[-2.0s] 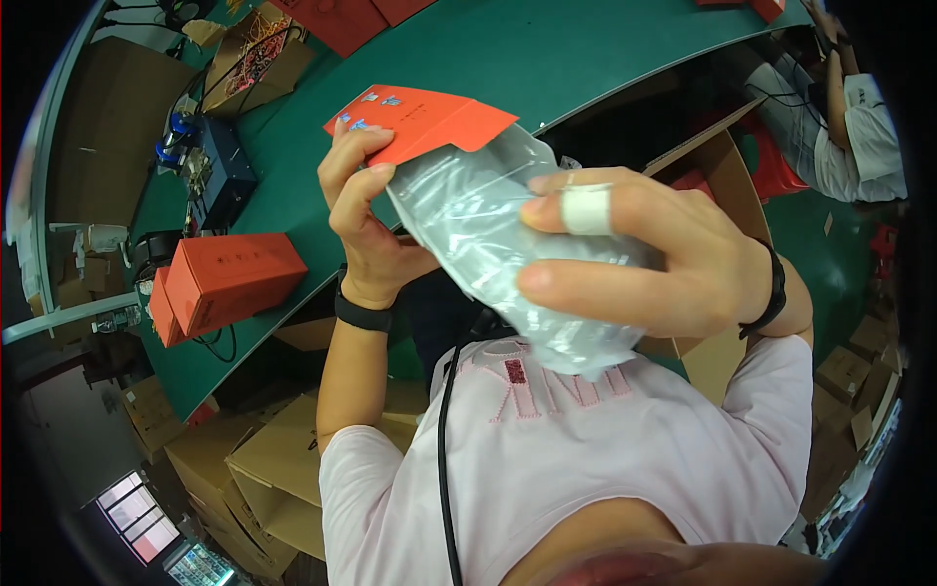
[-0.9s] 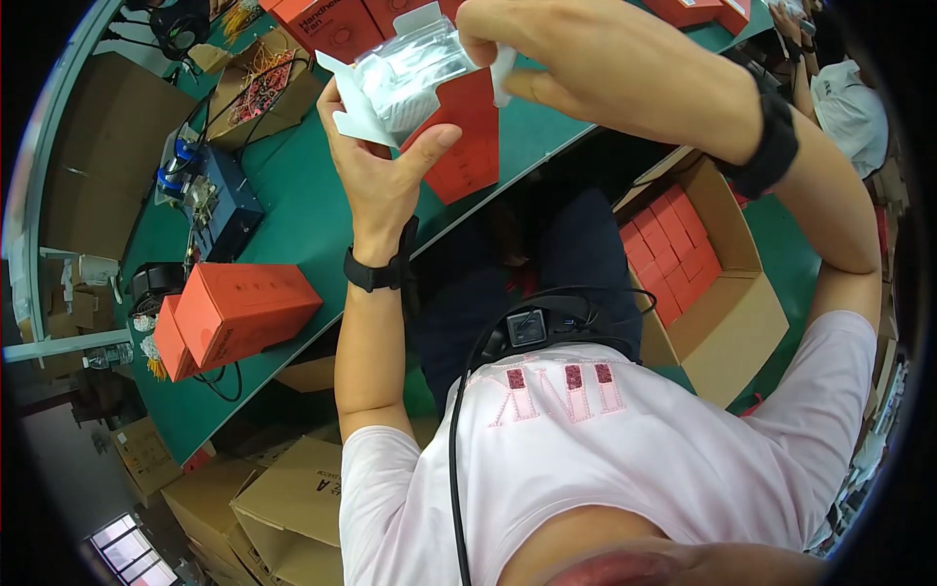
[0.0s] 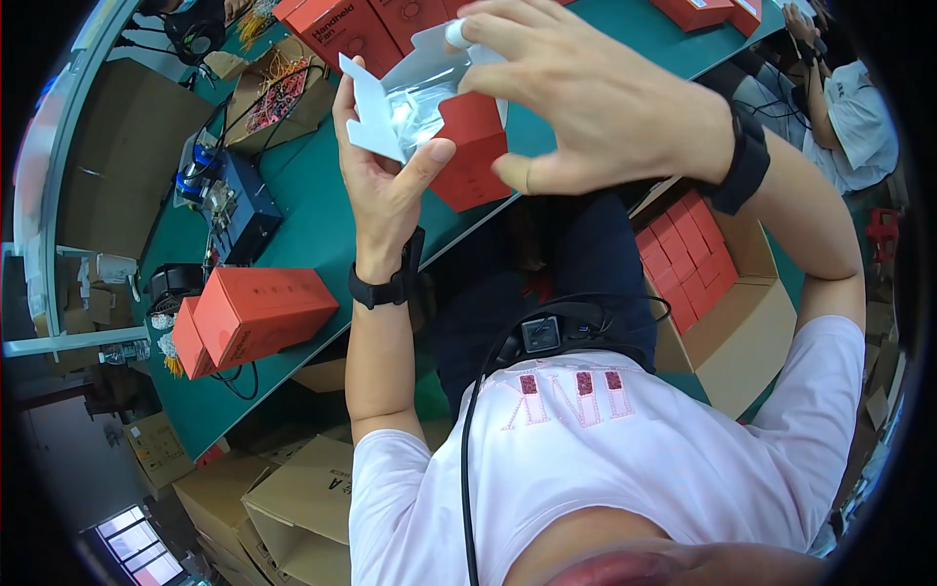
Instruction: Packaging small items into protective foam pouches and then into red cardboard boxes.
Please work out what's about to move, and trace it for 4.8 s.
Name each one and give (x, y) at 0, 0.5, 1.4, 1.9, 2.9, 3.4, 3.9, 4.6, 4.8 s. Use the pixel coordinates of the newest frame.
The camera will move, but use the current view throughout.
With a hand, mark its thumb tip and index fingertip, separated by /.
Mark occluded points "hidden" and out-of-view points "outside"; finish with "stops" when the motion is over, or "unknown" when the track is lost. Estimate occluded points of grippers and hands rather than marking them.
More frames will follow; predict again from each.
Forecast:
red cardboard fan box: (451, 139) (458, 138) (470, 134) (461, 147) (447, 131) (490, 190) outside outside outside
wrapped fan in clear tray: (417, 111) (436, 127) (477, 79) hidden hidden hidden hidden hidden hidden
left hand: (453, 139)/(353, 67) (454, 179)/(375, 59) (435, 95)/(419, 38) (480, 162)/(433, 94) (470, 175)/(385, 96) (375, 125)/(438, 116) (447, 218)/(463, 196) (435, 338)/(440, 308) (426, 357)/(431, 317)
right hand: (496, 148)/(494, 86) (501, 126)/(481, 97) (539, 122)/(526, 117) (452, 138)/(439, 67) (434, 150)/(418, 110) (592, 239)/(545, 155) outside (418, 39)/outside (254, 375)/(184, 327)

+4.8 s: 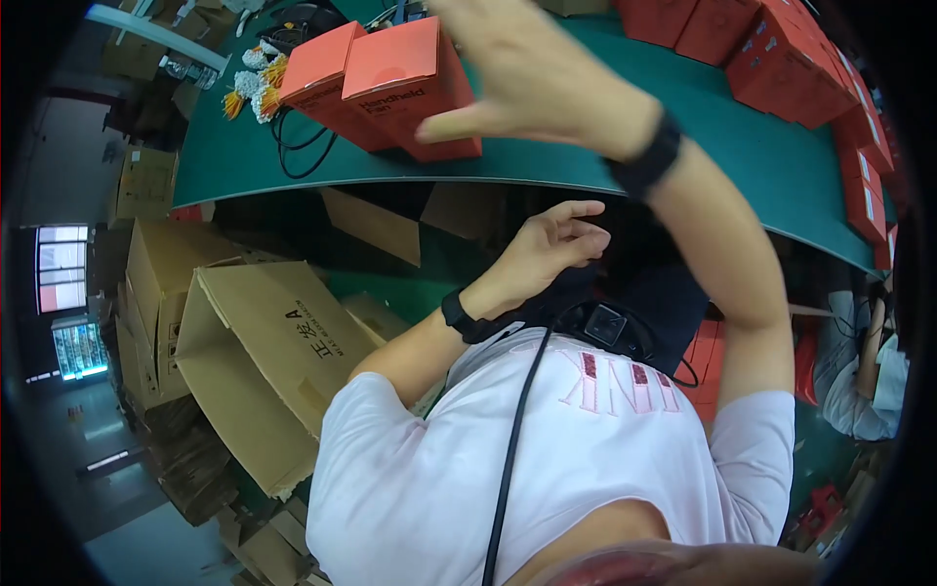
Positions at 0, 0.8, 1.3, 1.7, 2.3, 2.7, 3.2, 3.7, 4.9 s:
red cardboard fan box: (410, 88) (738, 136) (685, 82) (693, 144) (745, 139) (756, 156) (771, 161) (758, 141) (761, 129)
left hand: (598, 237)/(602, 214) (772, 205)/(765, 93) (751, 148)/(713, 63) (740, 184)/(717, 68) (770, 194)/(775, 101) (768, 208)/(780, 117) (780, 213)/(791, 126) (774, 167)/(778, 81) (787, 182)/(841, 152)

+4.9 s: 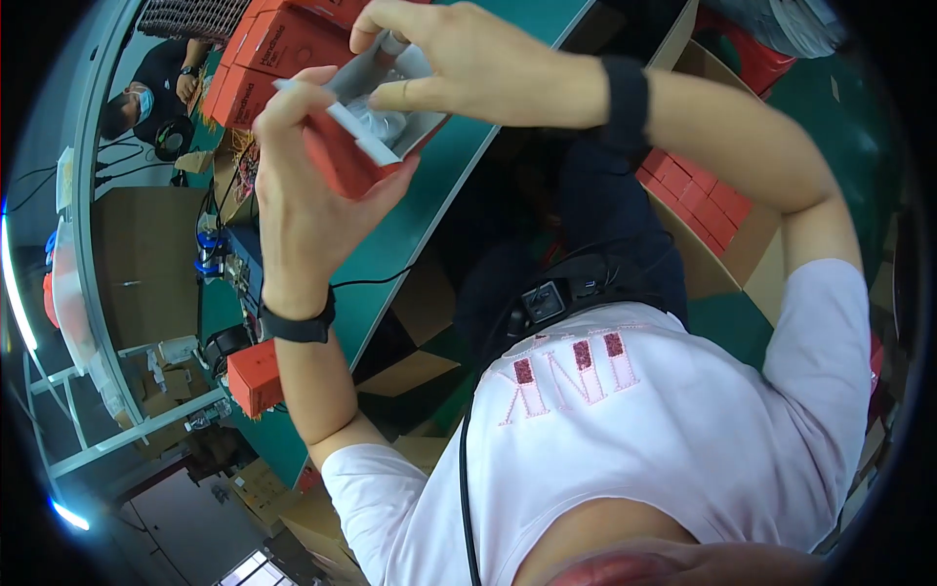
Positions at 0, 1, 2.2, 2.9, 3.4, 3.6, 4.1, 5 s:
red cardboard fan box: (366, 132) (333, 234) (332, 225) (340, 212) stops
clear plastic tray: (381, 110) (432, 149) (421, 105) stops
white foam pouch: (378, 123) (397, 147) outside (365, 225) (402, 207) (406, 209) (387, 235) (344, 237)
grey handheld fan: hidden hidden hidden hidden hidden hidden (428, 222) (413, 238)
left hand: (404, 156)/(327, 87) (399, 185)/(348, 149) (421, 144)/(303, 70) (326, 268)/(324, 239) (316, 257)/(339, 223) (320, 260)/(342, 226) (294, 251)/(315, 215) (295, 241)/(310, 205)
right hand: (377, 107)/(366, 58) (427, 111)/(427, 100) outside (402, 149)/(414, 134) (474, 155)/(446, 153) (463, 175)/(442, 157) (455, 252)/(430, 221) (431, 259)/(415, 228)

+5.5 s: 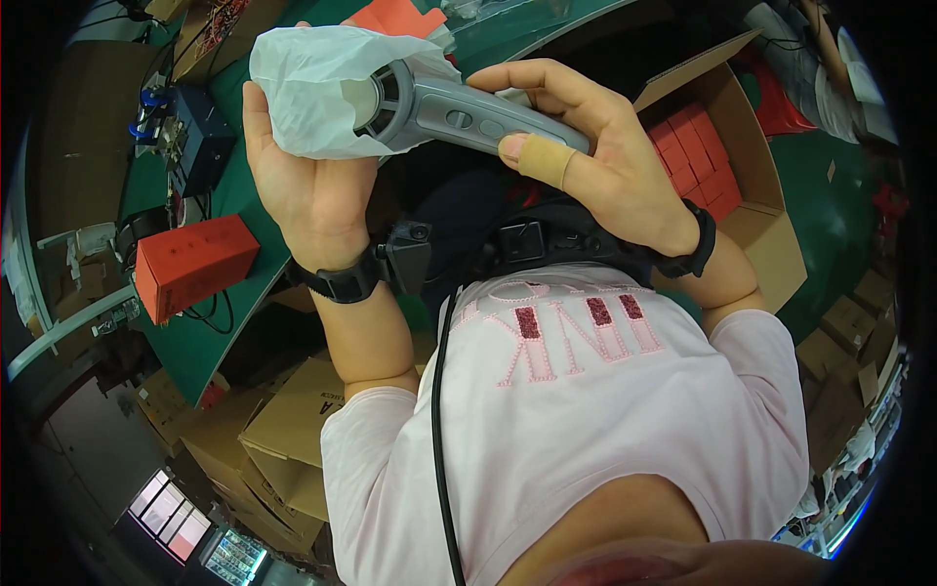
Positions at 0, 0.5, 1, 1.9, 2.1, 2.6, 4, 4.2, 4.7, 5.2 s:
white foam pouch: (322, 91) (333, 90) (349, 72) outside outside outside (758, 13) outside hidden hidden
grey handheld fan: (457, 117) (470, 124) (476, 112) (622, 18) outside (703, 16) (816, 113) hidden hidden hidden
left hand: (252, 86)/(297, 30) (248, 84)/(309, 23) (254, 65)/(316, 4) outside outside outside (831, 82)/(821, 82) (828, 100)/(799, 56) (695, 141)/(689, 122) (577, 168)/(545, 52)
right hand: (504, 150)/(475, 88) (504, 141)/(474, 92) (503, 135)/(473, 97) (619, 28)/(606, 9) outside (722, 39)/(701, 18) (794, 114)/(822, 69) (829, 52)/(816, 31) unknown

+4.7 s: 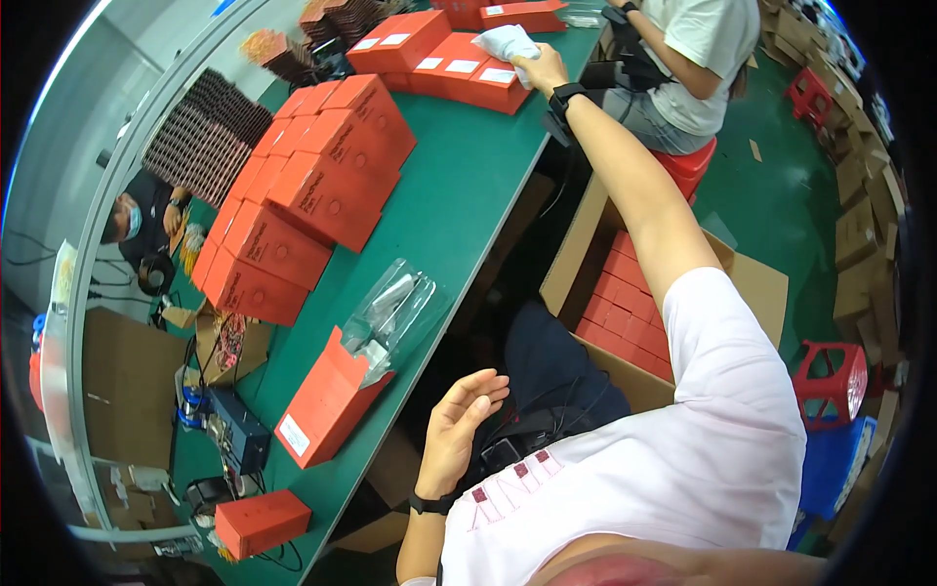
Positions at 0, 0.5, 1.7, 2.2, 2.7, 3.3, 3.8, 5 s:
red cardboard fan box: (329, 401) (329, 401) (272, 479) (275, 472) (291, 463) stops
red cardboard fan box: (262, 523) (262, 523) (262, 523) (263, 539) (312, 490) (409, 246) (390, 322) (410, 297)
white foam pouch: (508, 45) (487, 41) (507, 55) stops
left hand: (484, 396)/(493, 372) (398, 466)/(380, 411) (303, 545)/(260, 522) (253, 567)/(240, 583) (293, 533)/(266, 514) (444, 352)/(327, 321) (408, 377)/(290, 327) (444, 313)/(382, 310)
right hand: (508, 54)/(519, 51) (427, 94)/(438, 73) (260, 434)/(260, 412) (253, 452)/(259, 434) (370, 511)/(296, 424) (412, 296)/(402, 222) (417, 344)/(355, 301) (434, 328)/(424, 276)

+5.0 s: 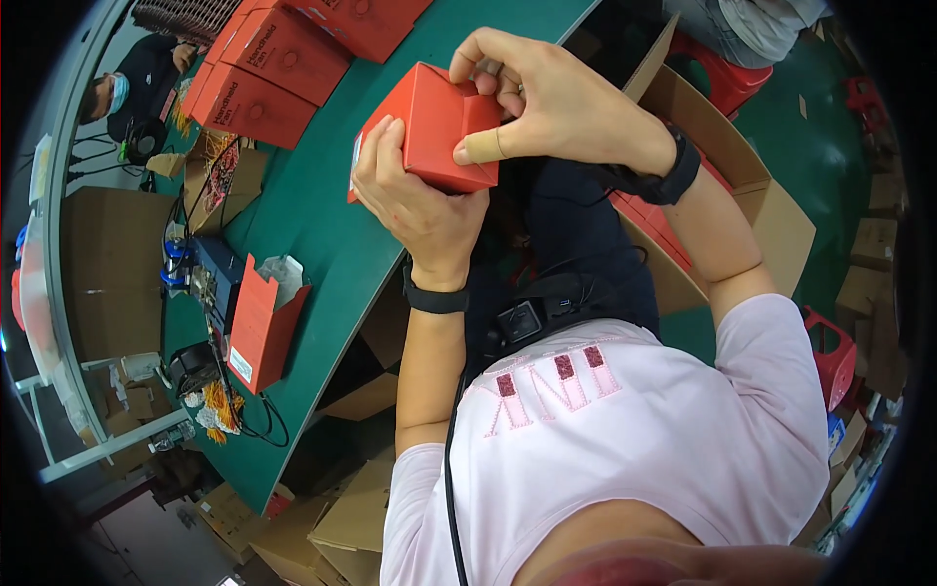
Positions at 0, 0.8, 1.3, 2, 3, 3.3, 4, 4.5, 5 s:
red cardboard fan box: (427, 132) (536, 125) (466, 119) (462, 100) (540, 104) (537, 93) (459, 96) (371, 169) (357, 192)
wrapped fan in clear tray: hidden hidden hidden (514, 98) (548, 92) (558, 80) (523, 92) (428, 112) (443, 107)
left hand: (478, 143)/(396, 119) (560, 143)/(518, 99) (498, 130)/(429, 86) (474, 140)/(496, 66) (553, 138)/(533, 93) (575, 122)/(560, 91) (453, 152)/(405, 53) (392, 210)/(339, 144) (376, 225)/(320, 165)
right hand: (467, 153)/(464, 82) (583, 166)/(584, 105) (553, 130)/(550, 105) (525, 67)/(518, 59) (573, 78)/(553, 67) (551, 98)/(535, 58) (501, 100)/(473, 33) (470, 132)/(456, 118) (516, 90)/(498, 78)

